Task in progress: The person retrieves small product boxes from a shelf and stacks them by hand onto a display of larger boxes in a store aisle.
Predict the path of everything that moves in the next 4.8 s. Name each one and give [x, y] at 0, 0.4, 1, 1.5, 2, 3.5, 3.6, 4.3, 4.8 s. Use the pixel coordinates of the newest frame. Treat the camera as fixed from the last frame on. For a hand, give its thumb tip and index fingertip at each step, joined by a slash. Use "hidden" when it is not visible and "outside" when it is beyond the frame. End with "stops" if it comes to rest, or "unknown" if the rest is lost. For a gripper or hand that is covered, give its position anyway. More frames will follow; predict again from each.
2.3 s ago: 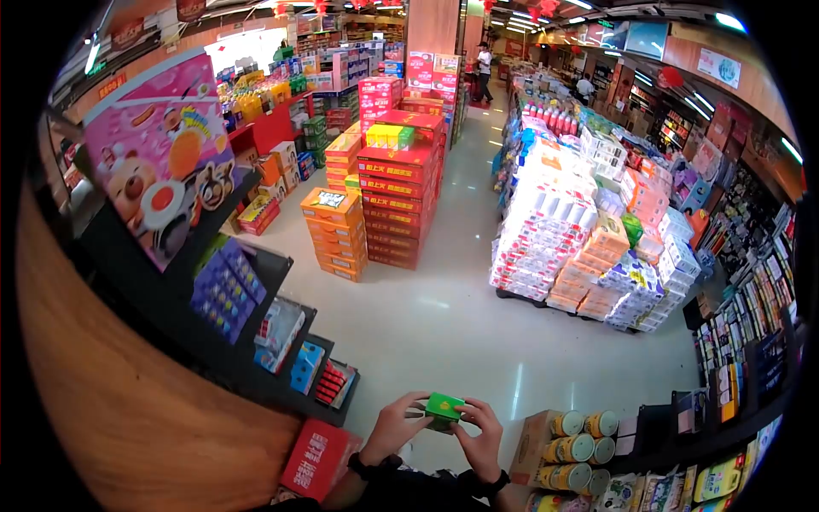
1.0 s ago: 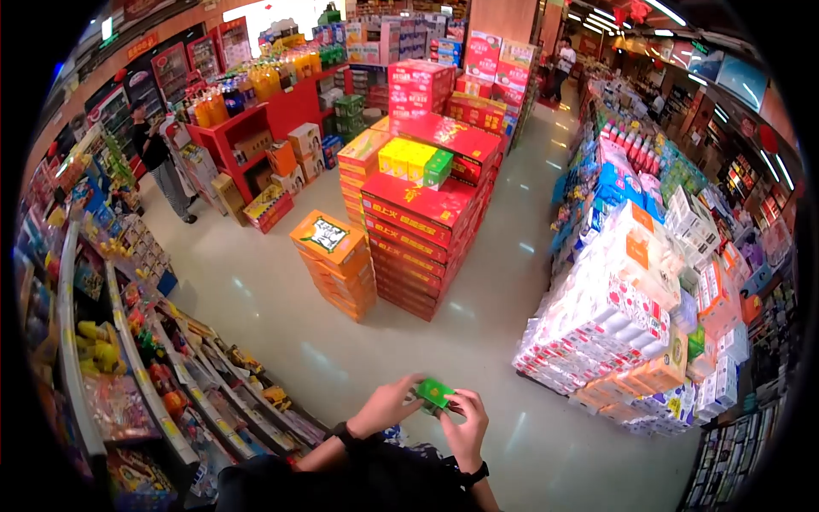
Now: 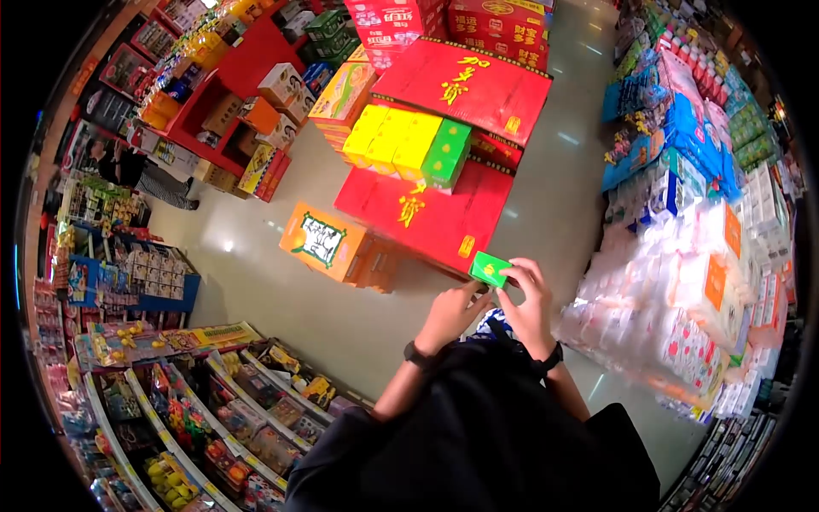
small green product box: [489, 269] [528, 47] [434, 5] [438, 7] [438, 23] hidden hidden hidden hidden
left hand: [489, 297]/[484, 287] [500, 208]/[489, 192] [496, 187]/[475, 169] [492, 193]/[471, 170] [492, 194]/[475, 167] [485, 450]/[473, 453] [490, 470]/[480, 473] outside outside
right hand: [503, 289]/[506, 272] [504, 186]/[506, 170] [499, 179]/[495, 155] [495, 178]/[492, 150] [498, 178]/[492, 146] [466, 430]/[457, 433] [465, 448]/[457, 449] outside outside

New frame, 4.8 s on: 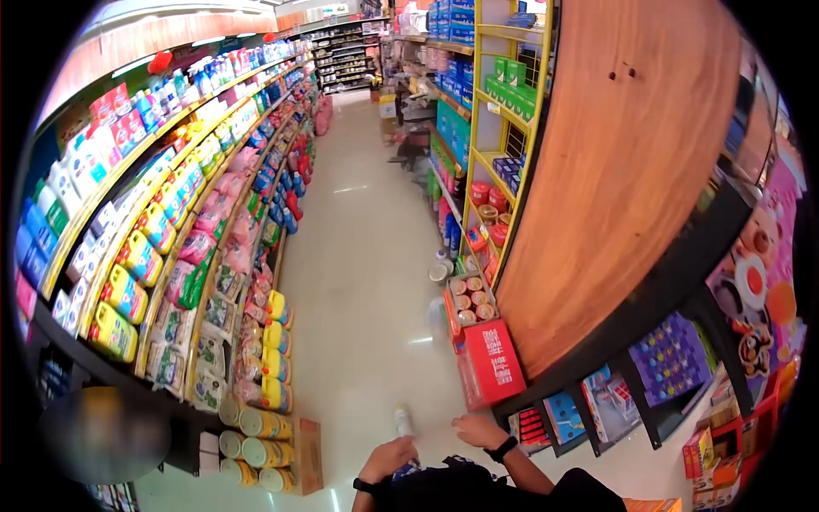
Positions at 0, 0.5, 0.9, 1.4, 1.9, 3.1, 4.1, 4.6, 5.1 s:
small green product box: hidden [533, 111] [533, 111] [533, 111] [533, 111] [433, 260] [434, 493] outside outside
left hand: [414, 451]/[415, 440] [396, 295]/[400, 287] [422, 220]/[428, 217] [470, 138]/[478, 137] [516, 92]/[524, 85] [437, 250]/[451, 257] [445, 483]/[451, 506] outside outside
right hand: [458, 430]/[459, 427] [452, 317]/[452, 309] [473, 222]/[475, 219] [504, 137]/[508, 134] [527, 101]/[535, 95] [428, 253]/[442, 261] [428, 485]/[431, 504] outside outside

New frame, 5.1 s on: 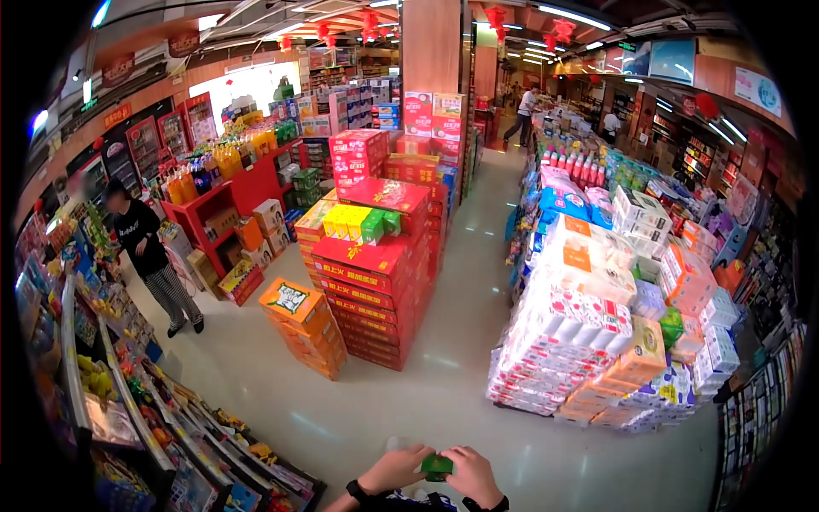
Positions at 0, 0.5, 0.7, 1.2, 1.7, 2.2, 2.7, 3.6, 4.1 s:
small green product box: [436, 466] [428, 356] [416, 325] [407, 288] [395, 227] [389, 221] stops
left hand: [426, 472]/[432, 455] [418, 358]/[425, 344] [411, 334]/[413, 322] [403, 294]/[402, 287] [392, 236]/[385, 233] [395, 242]/[394, 244] [391, 241]/[390, 243] [392, 239]/[387, 238] [394, 264]/[389, 266]
right hand: [442, 471]/[441, 456] [433, 361]/[431, 345] [421, 328]/[416, 315] [411, 288]/[406, 279] [398, 230]/[399, 221] [391, 229]/[392, 224] [389, 224]/[388, 223] [390, 228]/[387, 220] [394, 249]/[386, 244]

